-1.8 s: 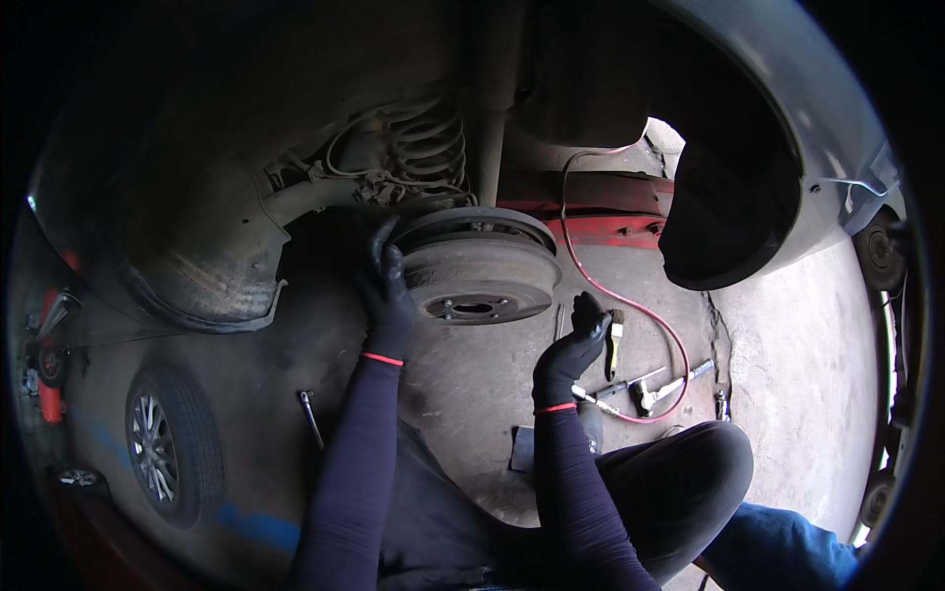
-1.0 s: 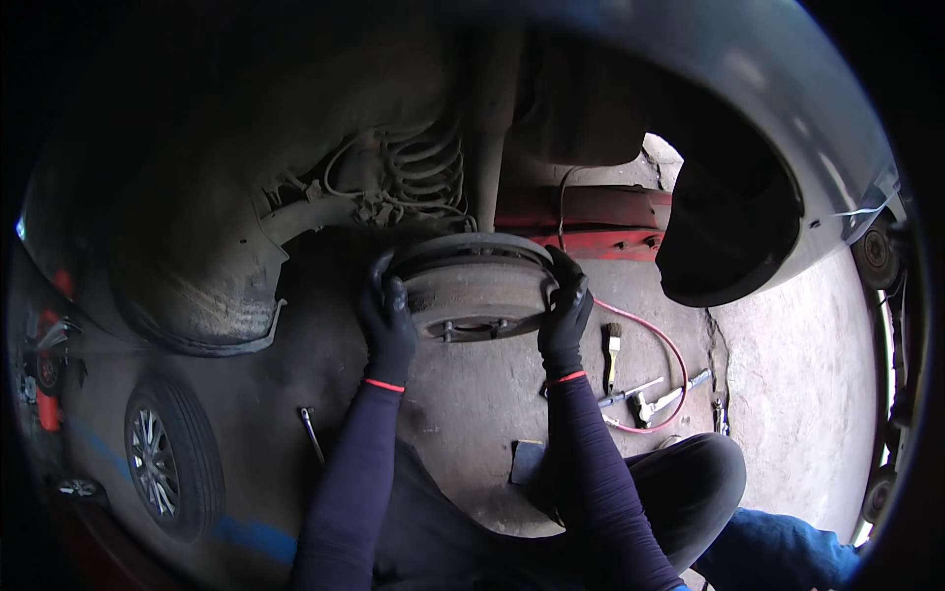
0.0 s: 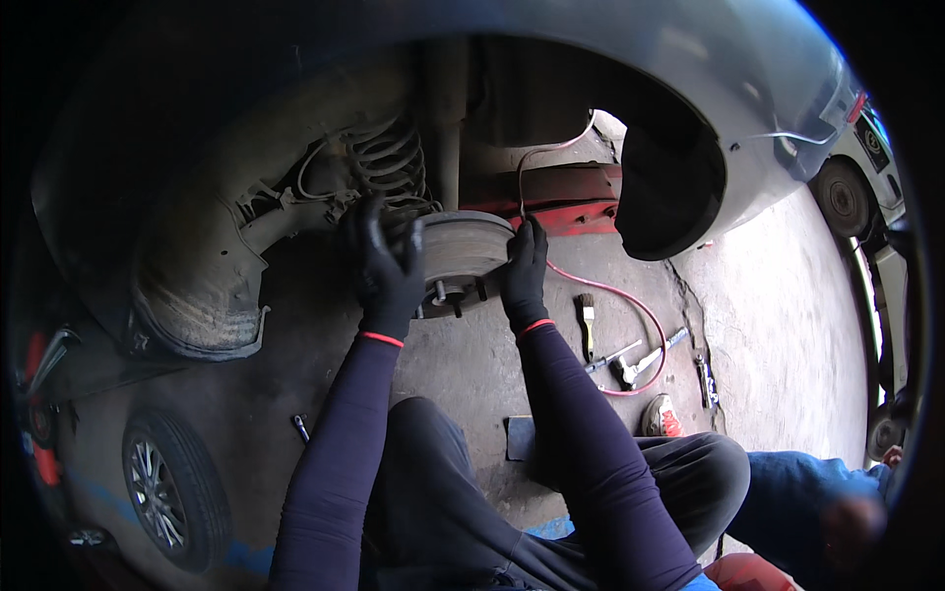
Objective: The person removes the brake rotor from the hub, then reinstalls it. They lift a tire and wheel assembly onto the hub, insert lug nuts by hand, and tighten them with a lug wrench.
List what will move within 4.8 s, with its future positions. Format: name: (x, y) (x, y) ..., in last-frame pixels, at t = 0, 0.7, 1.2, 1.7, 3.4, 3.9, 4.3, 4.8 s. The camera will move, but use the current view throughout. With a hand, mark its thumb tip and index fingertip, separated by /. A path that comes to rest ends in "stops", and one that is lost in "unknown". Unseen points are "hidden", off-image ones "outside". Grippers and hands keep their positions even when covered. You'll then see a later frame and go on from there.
round metal brake drum: (456, 263) (444, 269) (444, 276) (433, 275) (431, 271) (435, 273) stops
left hand: (417, 226)/(378, 198) (403, 218)/(369, 192) (309, 330)/(296, 324) (318, 271)/(309, 259) (368, 271)/(375, 284) (363, 276)/(374, 289) stops
right hand: (528, 225)/(520, 217) (508, 244)/(542, 216) (554, 268)/(528, 276) (552, 291)/(523, 302) (481, 319)/(500, 260) (484, 320)/(513, 254) stops

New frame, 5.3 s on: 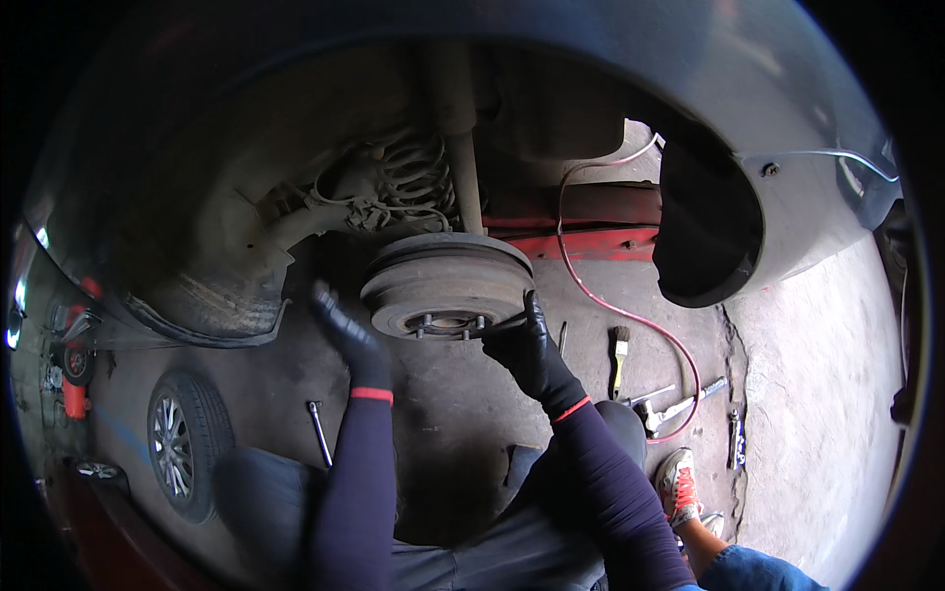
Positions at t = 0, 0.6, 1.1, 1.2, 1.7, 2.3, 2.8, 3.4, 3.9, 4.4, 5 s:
round metal brake drum: (449, 294) (450, 298) (430, 293) (432, 293) (453, 393) (464, 430) (476, 430) stops
black-handled screwdriver: (645, 396) (645, 396) (645, 396) (645, 396) (645, 396) (645, 396) (642, 400) (665, 371) (504, 352) (402, 378) (374, 339)
left hand: (318, 296)/(314, 280) (363, 298)/(374, 295) (357, 294)/(359, 281) (361, 297)/(357, 280) (371, 386)/(402, 385) (416, 420)/(437, 431) (278, 331)/(287, 325) (326, 280)/(342, 248) (335, 312)/(342, 283) (426, 333)/(422, 345) (433, 306)/(449, 315)
right hand: (525, 305)/(494, 314) (546, 297)/(508, 321) (515, 294)/(493, 312) (515, 294)/(493, 308) (509, 392)/(509, 387) (490, 399)/(504, 411) (616, 411)/(611, 402) (647, 385)/(658, 363) (505, 390)/(524, 358) (457, 453)/(453, 414) (430, 410)/(421, 367)

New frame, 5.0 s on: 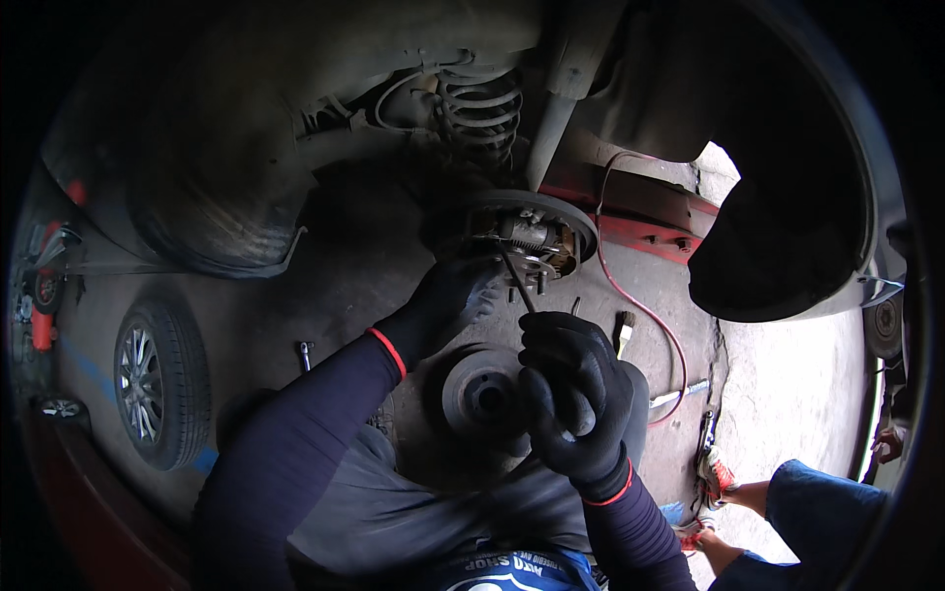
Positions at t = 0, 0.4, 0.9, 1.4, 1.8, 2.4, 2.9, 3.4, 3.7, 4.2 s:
black-handled screwdriver: (532, 310) (519, 306) (516, 311) (513, 312) (513, 315) (514, 313) (504, 329) (494, 346) (490, 344) (500, 342)
left hand: (496, 265)/(501, 276) (492, 259)/(504, 262) (494, 263)/(501, 260) (492, 258)/(495, 266) (491, 255)/(493, 261) (487, 263)/(492, 266) (475, 256)/(486, 253) (447, 243)/(465, 251) (437, 242)/(456, 253) (430, 250)/(451, 262)
right hand: (526, 384)/(537, 340) (513, 381)/(513, 347) (499, 389)/(504, 343) (480, 410)/(499, 346) (479, 410)/(498, 346) (482, 397)/(499, 346) (463, 394)/(478, 333) (398, 406)/(411, 370) (394, 404)/(410, 369) (396, 402)/(413, 360)

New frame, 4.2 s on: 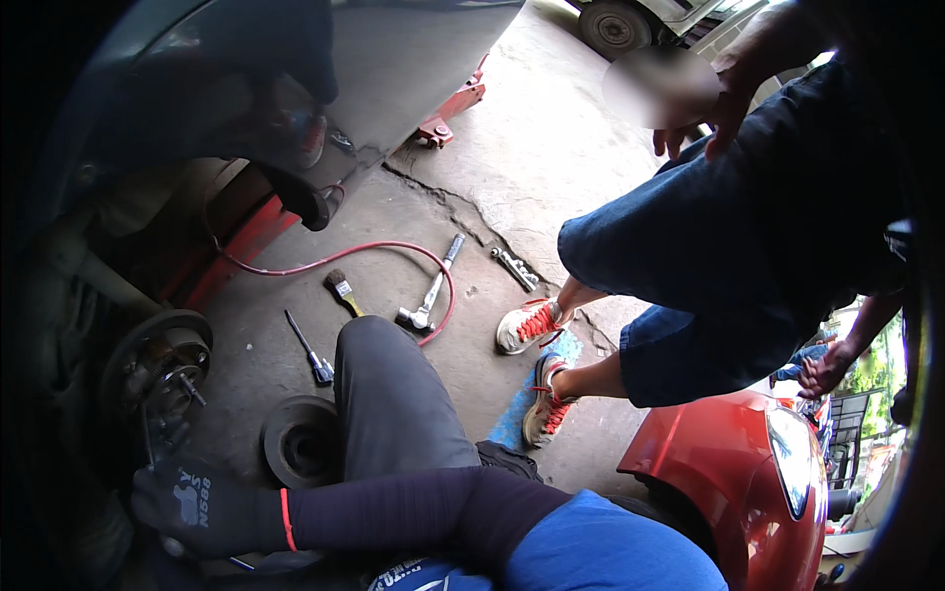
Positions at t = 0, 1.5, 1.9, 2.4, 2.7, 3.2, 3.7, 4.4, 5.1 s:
black-handled screwdriver: (152, 464) (161, 464) (164, 467) (170, 460) (158, 453) (160, 455) (166, 453) (164, 450) (328, 358)
left hand: (151, 412)/(169, 402) (147, 426)/(163, 418) (152, 423)/(172, 416) (167, 402)/(177, 392) (168, 393)/(185, 391) (184, 388)/(195, 393) (173, 390)/(185, 388) (172, 388)/(185, 389) (236, 450)/(233, 457)
right hand: (178, 538)/(155, 510) (203, 542)/(163, 503) (204, 541)/(170, 505) (218, 533)/(171, 492) (195, 518)/(161, 489) (196, 525)/(159, 490) (203, 523)/(165, 489) (201, 520)/(164, 485) (307, 378)/(292, 356)

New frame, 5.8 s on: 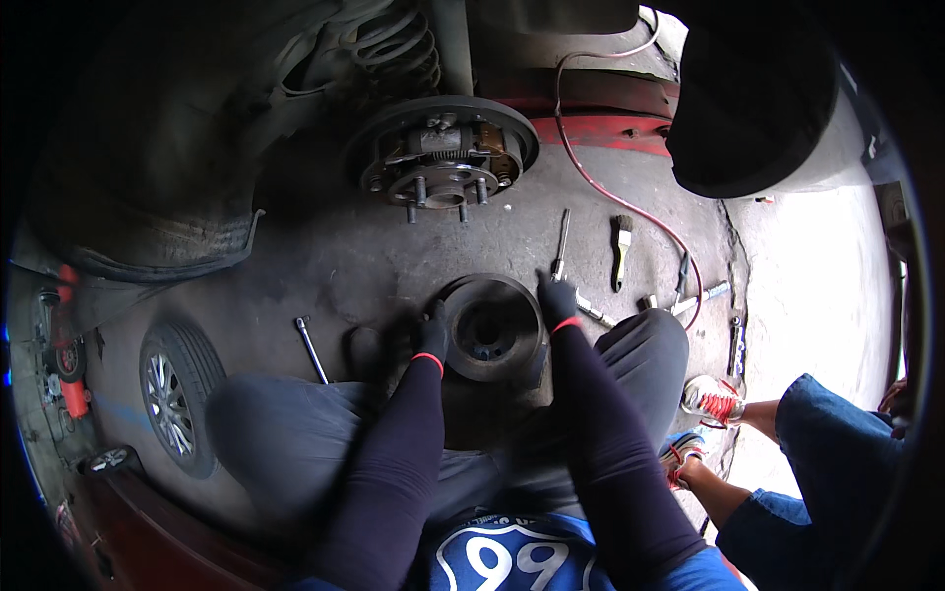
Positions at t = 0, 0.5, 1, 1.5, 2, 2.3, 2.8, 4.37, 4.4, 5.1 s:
round metal brake drum: (492, 327) (487, 326) (444, 298) (438, 219) (445, 199) (441, 194) (441, 187) (440, 181) (442, 181) (418, 173)
left hand: (442, 302)/(425, 311) (442, 302)/(429, 306) (353, 305)/(366, 297) (334, 229)/(339, 216) (340, 201)/(346, 181) (341, 186)/(344, 172) (339, 187)/(341, 172) (307, 195)/(321, 168) (310, 195)/(322, 169) (332, 197)/(317, 167)
right hand: (538, 268)/(555, 282) (512, 304)/(537, 310) (479, 300)/(513, 263) (493, 233)/(542, 188) (499, 206)/(542, 172) (500, 198)/(543, 166) (498, 196)/(541, 163) (562, 162)/(542, 137) (560, 162)/(541, 138) (503, 147)/(524, 124)

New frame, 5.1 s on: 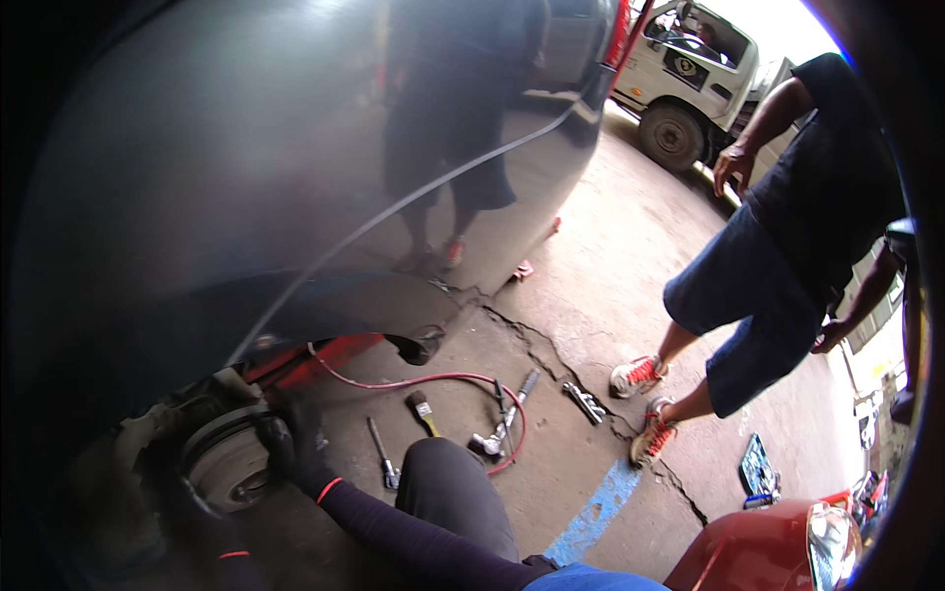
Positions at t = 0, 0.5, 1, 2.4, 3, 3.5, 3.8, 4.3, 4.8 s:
round metal brake drum: (235, 467) (250, 458) (250, 458) (254, 446) (250, 443) (237, 444) (249, 443) stops
left hand: (196, 495)/(175, 475) (189, 493)/(170, 475) (159, 480)/(142, 465) (193, 453)/(189, 436) (188, 454)/(191, 445) (186, 464)/(179, 444) (367, 459)/(347, 405) (317, 514)/(312, 515) (348, 494)/(342, 490)
right hand: (274, 424)/(281, 395) (390, 403)/(386, 392) (672, 393)/(668, 393) (307, 391)/(295, 375) (289, 392)/(289, 396) (257, 405)/(261, 376) (327, 447)/(330, 432) (399, 526)/(399, 513) (412, 476)/(414, 474)

